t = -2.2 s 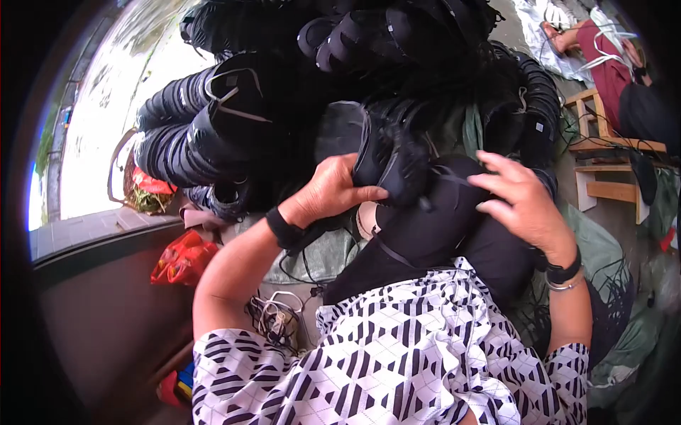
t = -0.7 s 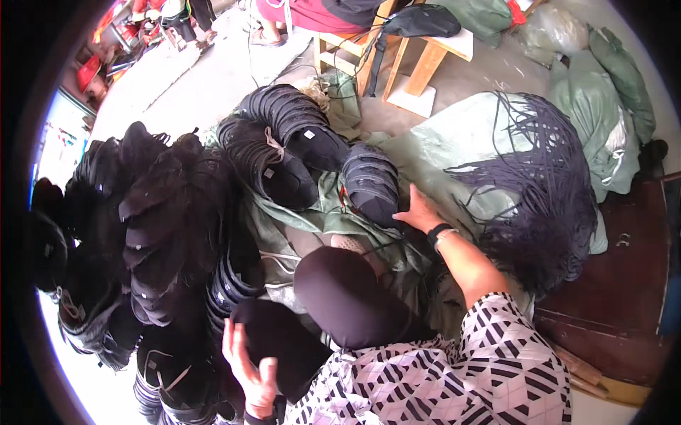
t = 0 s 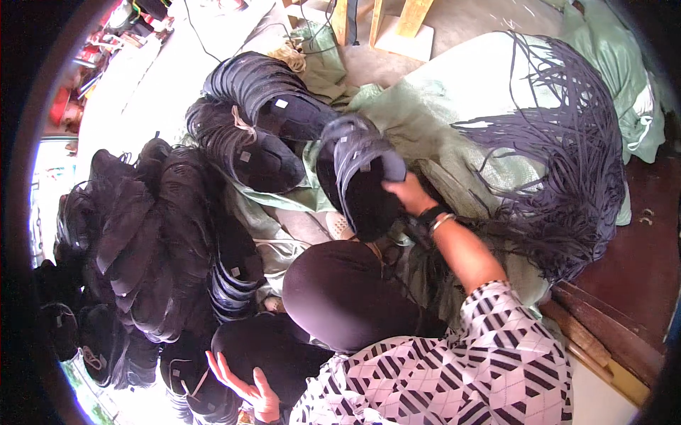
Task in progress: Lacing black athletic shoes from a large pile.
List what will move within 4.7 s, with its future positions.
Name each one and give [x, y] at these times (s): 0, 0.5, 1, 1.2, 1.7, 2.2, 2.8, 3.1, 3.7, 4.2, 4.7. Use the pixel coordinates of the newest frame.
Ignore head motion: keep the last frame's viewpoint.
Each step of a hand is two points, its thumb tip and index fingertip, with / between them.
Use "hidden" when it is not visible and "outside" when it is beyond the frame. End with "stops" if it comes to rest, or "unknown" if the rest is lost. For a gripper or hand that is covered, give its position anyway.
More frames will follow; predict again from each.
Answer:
nested stack of black shoe uppers: [364, 186] [385, 197] [407, 223] [284, 311] [262, 341] [269, 357] [279, 361] [279, 360] [270, 364] stops
dark flat shoelace: [367, 309] [367, 309] [367, 309] [367, 309] [367, 309] [367, 309] [367, 309] [367, 309] [357, 342] [335, 306] [320, 340]
right hand: [383, 184]/[380, 174] [410, 195]/[410, 193] [447, 296]/[443, 270] [278, 311]/[263, 289] [288, 328]/[293, 324] [237, 338]/[219, 320] [259, 339]/[243, 326] [270, 345]/[249, 335] [353, 400]/[355, 400] [392, 289]/[388, 278] [326, 382]/[324, 379]

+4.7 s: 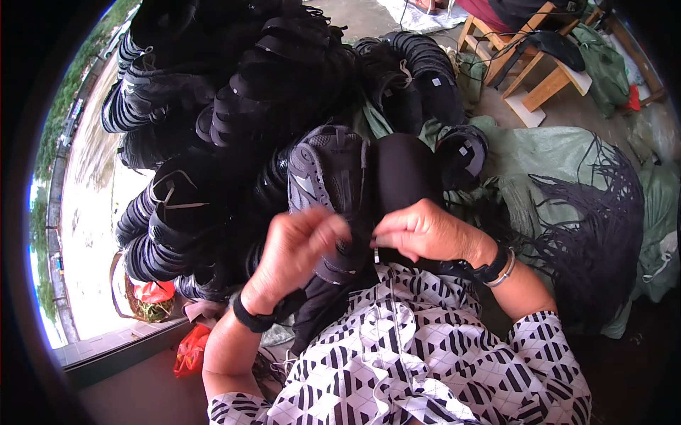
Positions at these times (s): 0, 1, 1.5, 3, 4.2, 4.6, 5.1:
nested stack of black shoe uppers: [331, 197] [336, 204] [343, 205] stops
dark flat shoelace: [364, 238] [370, 159] [377, 168] [391, 158] [389, 157] [388, 160] [383, 165]
left hand: [341, 226]/[344, 232] [328, 169]/[312, 134] [329, 179]/[315, 142] [340, 192]/[306, 141] [339, 195]/[302, 144] unknown
right hand: [384, 242]/[376, 245] [356, 146]/[357, 143] [376, 207]/[376, 202] [372, 198]/[374, 198] [358, 203]/[364, 200] [373, 210]/[376, 210] [370, 208]/[372, 210]

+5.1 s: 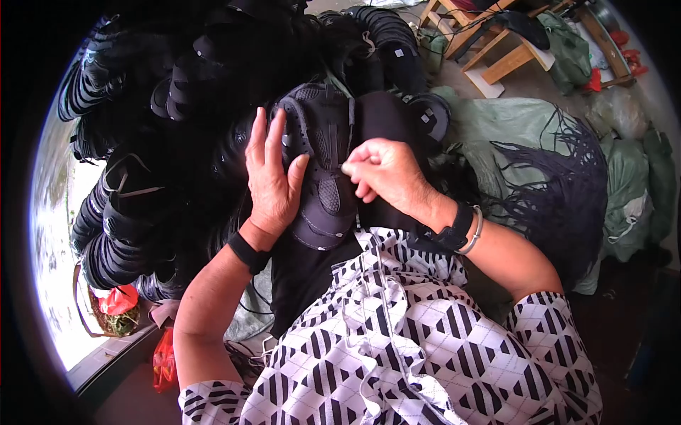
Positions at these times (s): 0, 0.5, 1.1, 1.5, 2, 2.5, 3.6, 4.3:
nested stack of black shoe uppers: [321, 165] [314, 153] [312, 162] [312, 162] [312, 162] [312, 162] [309, 167] [305, 166]
dark flat shoelace: [350, 127] [342, 144] [339, 157] [331, 159] [337, 160] [332, 161] [350, 165] [340, 170]
left hand: [306, 154]/[280, 113] [317, 163]/[314, 156] [57, 274]/[57, 259] [64, 275]/[61, 277] [87, 312]/[85, 305] [194, 154]/[206, 146] [339, 144]/[334, 138] [328, 155]/[323, 159]
right hand: [346, 165]/[348, 168] [335, 162]/[335, 162] [554, 134]/[547, 135] [612, 155]/[602, 138] [650, 235]/[646, 231] [433, 131]/[431, 127] [607, 271]/[613, 263] [398, 154]/[392, 152]

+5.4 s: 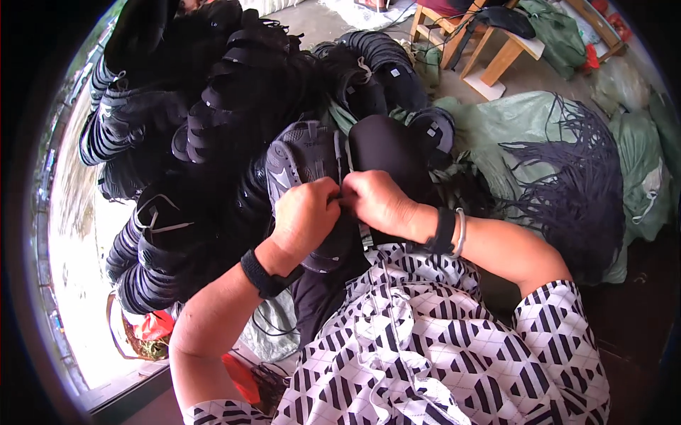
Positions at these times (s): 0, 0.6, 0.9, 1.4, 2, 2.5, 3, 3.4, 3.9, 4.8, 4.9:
nested stack of black shoe uppers: [311, 186] [309, 197] [307, 199] [305, 201] [309, 209] [302, 176] [316, 189] [315, 192] [315, 193] [303, 184] [301, 185]
dark flat shoelace: [340, 194] [339, 183] [342, 181] [347, 181] [337, 158] [338, 171] [339, 184] [348, 187] [328, 189] [338, 176] [339, 177]
left hand: [332, 202]/[333, 192] [329, 171]/[330, 168] [336, 192]/[329, 195] [335, 192]/[325, 200] [316, 162]/[314, 141] [328, 166]/[317, 160] [293, 193]/[295, 187] [303, 202]/[300, 213] [317, 207]/[308, 213] [331, 193]/[324, 195] [333, 194]/[326, 194]
right hand: [345, 202]/[346, 201] [355, 203]/[342, 191] [356, 202]/[338, 193] [353, 198]/[346, 193] [359, 194]/[355, 187] [411, 94]/[406, 104] [451, 92]/[440, 102] [403, 239]/[423, 242] [320, 168]/[333, 188] [344, 171]/[335, 185] [344, 172]/[335, 185]

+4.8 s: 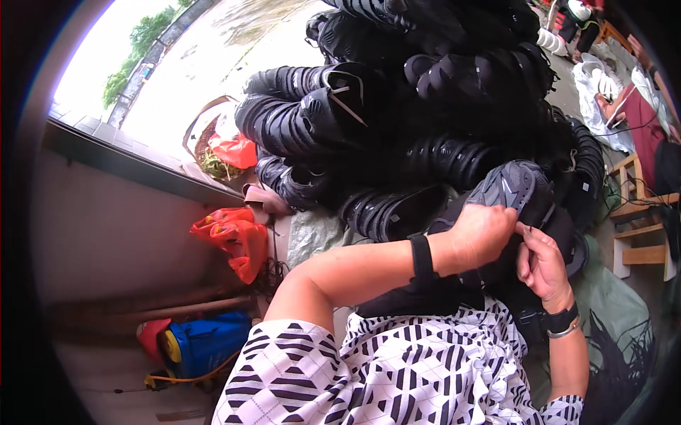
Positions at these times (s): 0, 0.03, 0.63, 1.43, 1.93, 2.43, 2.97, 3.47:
nested stack of black shoe uppers: [505, 207] [504, 207] [501, 218] [506, 212] [502, 220] [499, 227] [504, 224] [508, 230]
dark flat shoelace: [521, 226] [521, 227] [505, 229] [510, 229] [525, 224] [535, 227] [570, 199] [583, 176]
left hand: [506, 230]/[500, 226] [506, 233]/[503, 227] [484, 238]/[478, 235] [497, 234]/[493, 228] [506, 228]/[515, 213] [508, 238]/[520, 230] [524, 232]/[530, 218] [575, 189]/[578, 198]
right hand: [529, 229]/[513, 228] [529, 229]/[512, 228] [518, 225]/[503, 233] [529, 231]/[510, 229] [521, 229]/[509, 233] [519, 235]/[520, 244] [604, 180]/[604, 183] [606, 182]/[591, 186]

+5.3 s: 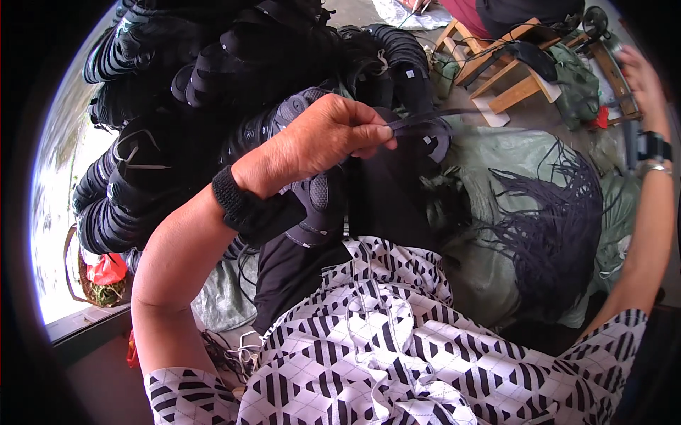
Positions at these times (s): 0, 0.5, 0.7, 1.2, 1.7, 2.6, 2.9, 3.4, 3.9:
dark flat shoelace: [410, 122] [347, 147] [337, 151] [329, 162] [335, 166] [345, 154] [342, 156] [350, 146] [356, 103]
left hand: [391, 131]/[390, 144] [293, 181]/[306, 154] [296, 185]/[306, 169] [289, 180]/[282, 177] [278, 172]/[271, 156] [310, 177]/[319, 157] [317, 168]/[326, 141] [322, 177]/[330, 161] [318, 187]/[304, 154]
right hand: [629, 53]/[620, 42] [374, 150]/[367, 161] [349, 182]/[351, 184] [365, 159]/[359, 174] [363, 168]/[349, 174] [361, 168]/[350, 172] [351, 165]/[342, 168] [382, 128]/[376, 149] [394, 25]/[399, 41]

